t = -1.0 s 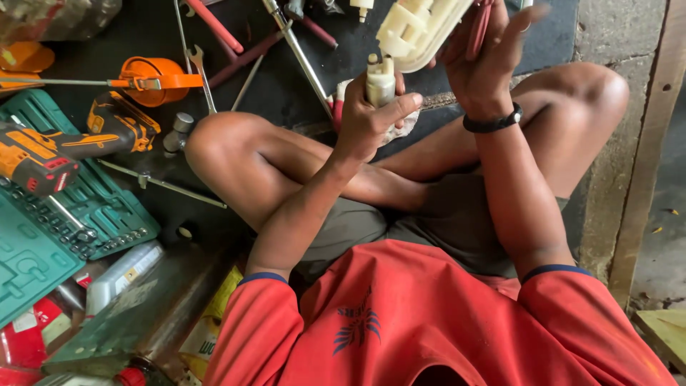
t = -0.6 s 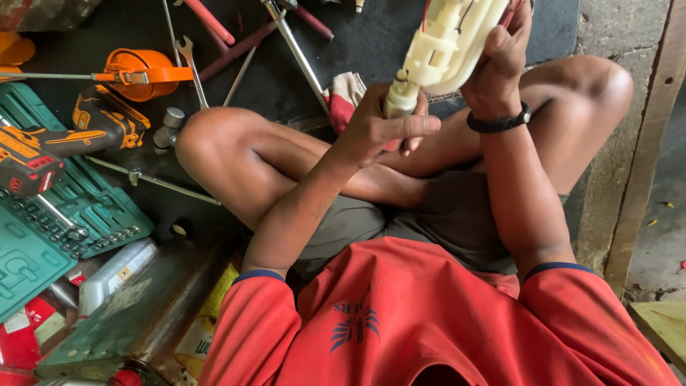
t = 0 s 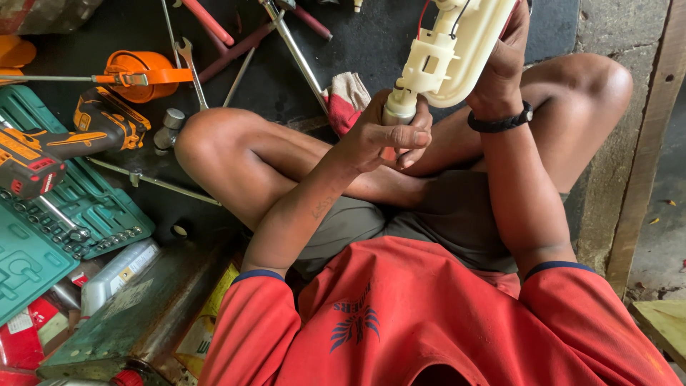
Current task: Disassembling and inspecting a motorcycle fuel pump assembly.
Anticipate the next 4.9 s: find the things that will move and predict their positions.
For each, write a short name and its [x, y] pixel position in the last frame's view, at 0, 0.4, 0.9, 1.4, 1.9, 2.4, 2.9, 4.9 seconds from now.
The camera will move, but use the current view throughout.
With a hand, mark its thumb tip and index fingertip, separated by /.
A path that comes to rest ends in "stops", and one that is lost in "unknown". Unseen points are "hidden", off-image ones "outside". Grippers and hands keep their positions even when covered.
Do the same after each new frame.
cream plastic fuel pump housing: [459, 45] [458, 45] [464, 33] [468, 28] [469, 25] outside outside outside
small cylindrical fuel pump motor: [400, 108] [399, 108] [402, 111] [403, 114] [403, 115] [357, 75] [325, 57] [358, 42]
left hand: [425, 139]/[408, 134] [424, 139]/[407, 136] [427, 141]/[412, 135] [428, 144]/[411, 139] [428, 145]/[411, 142] [390, 75]/[386, 83] [351, 41]/[354, 49] [389, 33]/[387, 40]
right hand: [474, 33]/[484, 0] [476, 34]/outside [473, 28]/outside [477, 36]/outside [476, 41]/outside [398, 50]/[411, 53] [473, 9]/outside unknown

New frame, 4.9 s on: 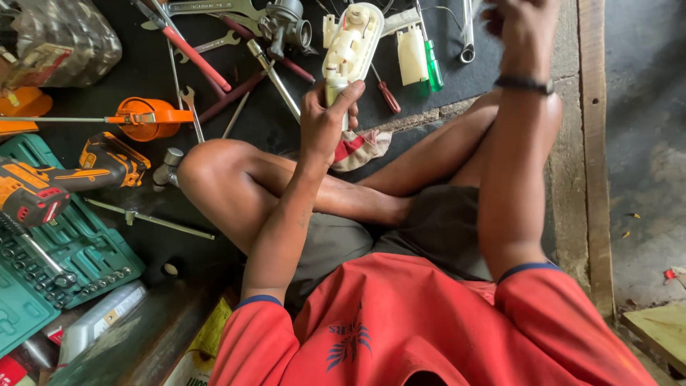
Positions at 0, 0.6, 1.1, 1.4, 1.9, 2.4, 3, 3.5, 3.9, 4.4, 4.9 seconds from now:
cream plastic fuel pump housing: [353, 43] [362, 38] [388, 47] [392, 38] [393, 41] [396, 52] [393, 66] [398, 67] [382, 57] [388, 58] [375, 49]
small cylindrical fuel pump motor: [337, 94] [343, 93] [345, 99] [340, 101] [338, 102] [343, 106] [353, 115] [352, 116] [348, 110] [349, 114] [338, 110]
blue-handled scissors: hidden [488, 26] [434, 109] [433, 130] [427, 132] [433, 112] [447, 93] [440, 85] [420, 111] [436, 84] [427, 109]
left hand: [359, 86]/[359, 92] [370, 102]/[363, 97] [374, 99]/[360, 89] [371, 105]/[355, 92] [367, 108]/[353, 95] [371, 112]/[358, 100] [388, 123]/[364, 104] [386, 117]/[365, 105] [376, 109]/[356, 100] [382, 114]/[360, 102] [371, 109]/[348, 98]

